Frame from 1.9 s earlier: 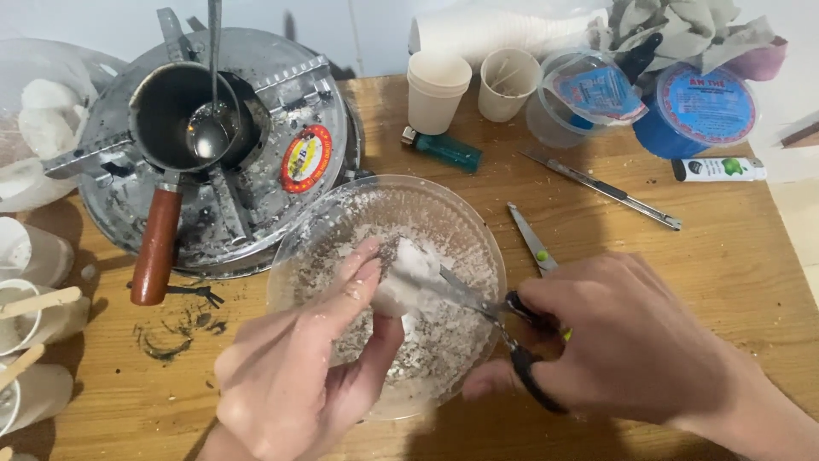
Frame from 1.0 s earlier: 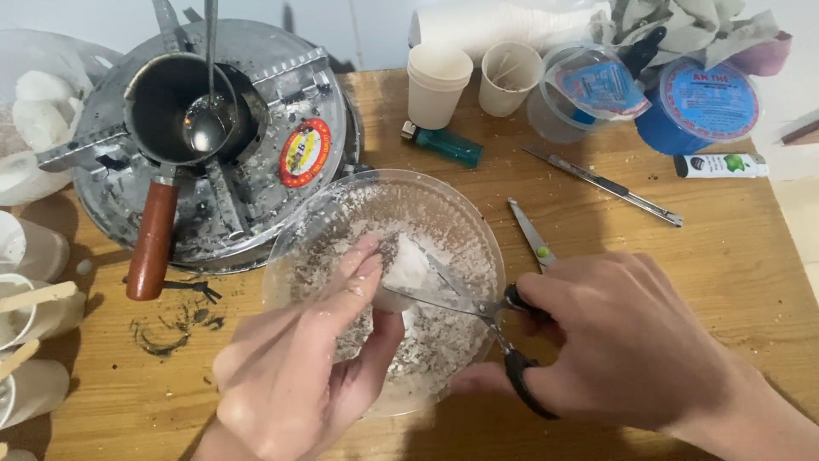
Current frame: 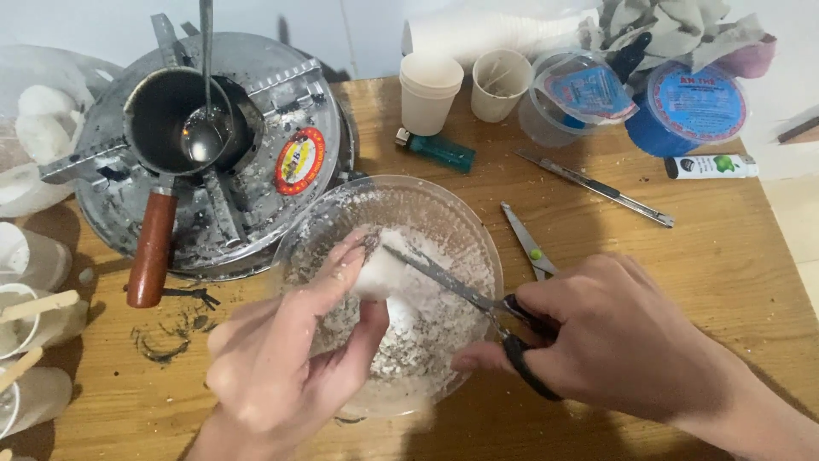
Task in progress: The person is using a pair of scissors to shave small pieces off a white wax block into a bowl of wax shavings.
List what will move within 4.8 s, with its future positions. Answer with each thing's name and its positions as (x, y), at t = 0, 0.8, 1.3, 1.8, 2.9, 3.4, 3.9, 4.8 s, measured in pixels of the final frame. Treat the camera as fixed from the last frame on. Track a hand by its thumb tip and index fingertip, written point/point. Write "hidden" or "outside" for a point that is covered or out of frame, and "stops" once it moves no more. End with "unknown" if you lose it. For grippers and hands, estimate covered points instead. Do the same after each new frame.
black-handled scissors: (491, 310) (512, 283) (512, 301) (506, 303) (514, 296) (504, 313) (528, 299) (533, 211)
white wax block: (380, 269) (413, 253) (416, 265) (422, 269) (404, 266) (409, 270) (404, 267) (378, 251)
clear plastic bowl of wax shavings: (388, 295) (416, 258) stops
left hand: (360, 277)/(351, 257) (403, 266)/(389, 248) (394, 277)/(382, 262) (409, 287)/(388, 262) (386, 272)/(376, 253) (385, 278)/(380, 260) (377, 266)/(377, 243) (365, 264)/(362, 238)
right hand: (463, 361)/(579, 340) (479, 358)/(595, 321) (480, 350)/(576, 328) (473, 359)/(567, 324) (479, 356)/(589, 328) (472, 356)/(564, 327) (502, 356)/(610, 333) (669, 172)/(646, 218)

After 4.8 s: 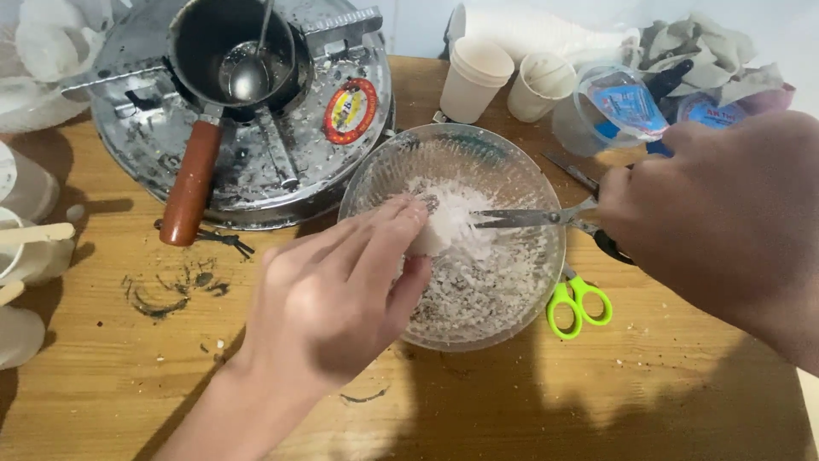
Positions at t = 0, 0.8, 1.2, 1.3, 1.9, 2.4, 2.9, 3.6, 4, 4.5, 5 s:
black-handled scissors: (563, 218) (576, 217) (592, 210) (596, 216) (593, 207) (586, 279) (579, 298) (552, 293) (547, 301) stops
white wax block: (433, 230) (430, 235) (430, 240) (432, 247) (424, 294) hidden hidden (469, 265) (460, 268) (487, 257) hidden
left hand: (415, 242)/(420, 215) (407, 230)/(411, 239) (423, 255)/(416, 231) (433, 267)/(421, 243) (467, 319)/(424, 286) (467, 281)/(466, 262) (445, 266)/(439, 267) (474, 272)/(460, 271) (501, 290)/(464, 307) (485, 264)/(490, 289) (473, 258)/(479, 284)
right hand: (704, 198)/(678, 239) (691, 186)/(693, 245) (718, 194)/(719, 231) (719, 192)/(712, 235) (652, 203)/(712, 228) (596, 339)/(694, 275) (566, 351)/(643, 313) (523, 336)/(613, 317) (522, 344)/(612, 323) (520, 340)/(619, 326) (521, 346)/(623, 331)

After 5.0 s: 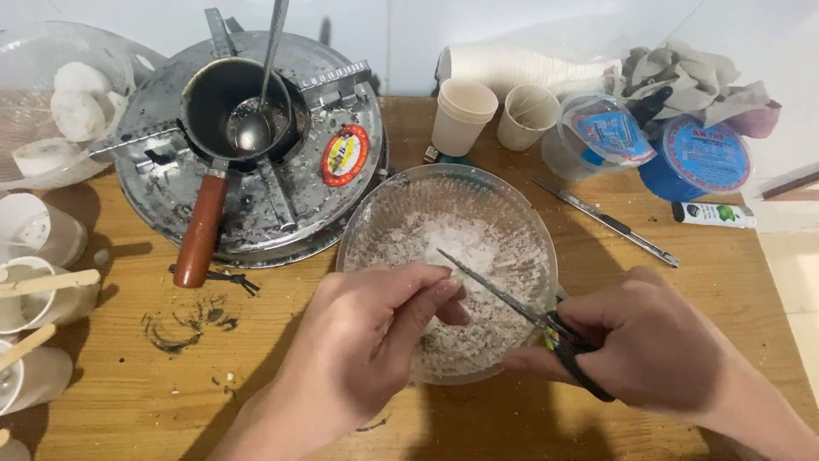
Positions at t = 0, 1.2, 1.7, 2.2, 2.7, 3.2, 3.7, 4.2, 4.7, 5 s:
left hand: (449, 290)/(458, 313) (464, 313)/(470, 321) (465, 315)/(463, 325) (458, 298)/(462, 331) (448, 300)/(461, 313) (449, 307)/(458, 327) (452, 302)/(455, 325) (439, 303)/(455, 314) stops
right hand: (514, 369)/(613, 351) (514, 399)/(605, 366) (513, 399)/(605, 363) (518, 375)/(621, 349) (515, 401)/(607, 362) (517, 391)/(610, 358) (520, 397)/(624, 355) (518, 394)/(616, 359) (524, 395)/(625, 358) (526, 395)/(622, 359)

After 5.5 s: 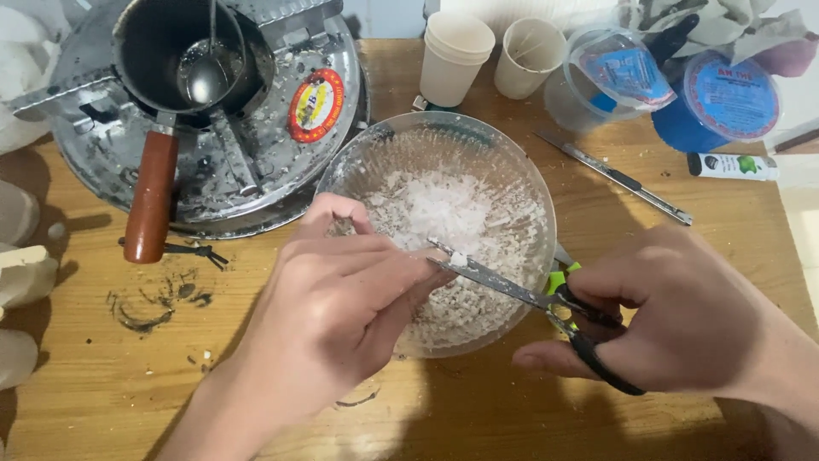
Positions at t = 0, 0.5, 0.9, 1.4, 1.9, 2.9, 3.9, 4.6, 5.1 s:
black-handled scissors: (548, 303) (554, 294) (552, 306) (558, 313) (556, 312) (551, 339) (545, 332) (549, 323) (549, 321)
left hand: (433, 270)/(428, 284) (449, 264)/(425, 248) (462, 263)/(445, 243) (469, 286)/(459, 271) (464, 290)/(455, 275) (465, 308)/(484, 313) (472, 301)/(481, 307) (472, 302)/(468, 295) (460, 294)/(455, 292)
right hand: (523, 366)/(633, 327) (532, 353)/(633, 321) (532, 365)/(644, 325) (544, 368)/(646, 329) (548, 363)/(644, 329) (539, 422)/(631, 349) (530, 403)/(633, 343) (536, 384)/(636, 339) (542, 379)/(639, 344)

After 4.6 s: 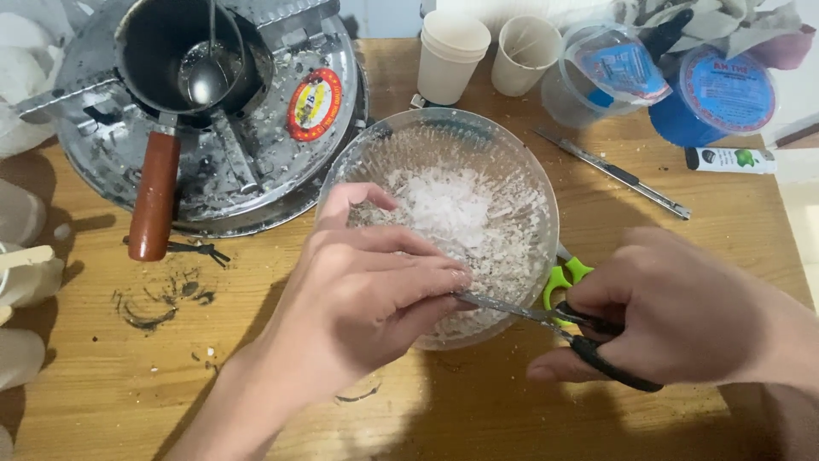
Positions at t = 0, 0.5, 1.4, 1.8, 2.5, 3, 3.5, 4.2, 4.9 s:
black-handled scissors: (548, 318) (547, 316) (560, 314) (564, 312) (570, 304) (580, 311) (574, 324) (566, 334) (561, 323)
left hand: (469, 296)/(465, 288) (458, 288)/(452, 286) (456, 275)/(447, 268) (460, 269)/(445, 265) (457, 267)/(452, 248) (449, 276)/(453, 232) (457, 303)/(460, 277) (462, 321)/(451, 292) (489, 311)/(475, 287)
right hand: (535, 378)/(633, 332) (541, 373)/(637, 337) (557, 374)/(659, 323) (556, 367)/(657, 319) (561, 359)/(661, 305) (571, 368)/(665, 318) (573, 384)/(664, 326) (573, 395)/(661, 333) (560, 382)/(649, 324)

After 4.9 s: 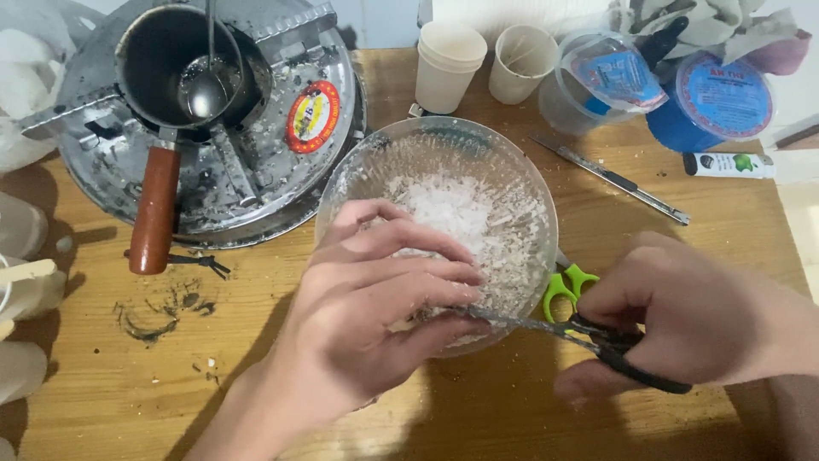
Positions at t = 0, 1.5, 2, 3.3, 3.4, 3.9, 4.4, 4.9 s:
black-handled scissors: (561, 329) (558, 327) (560, 329) (561, 322) (561, 322) (560, 324) (566, 310) (559, 309)
left hand: (486, 320)/(472, 297) (483, 305)/(468, 297) (480, 299)/(468, 303) (467, 295)/(467, 247) (468, 297)/(470, 246) (468, 304)/(472, 245) (474, 301)/(458, 265) (478, 303)/(461, 263)
right hand: (560, 388)/(649, 330) (561, 397)/(650, 334) (566, 401)/(652, 332) (561, 390)/(651, 327) (560, 388)/(650, 329) (564, 383)/(653, 326) (562, 359)/(651, 318) (558, 350)/(643, 329)

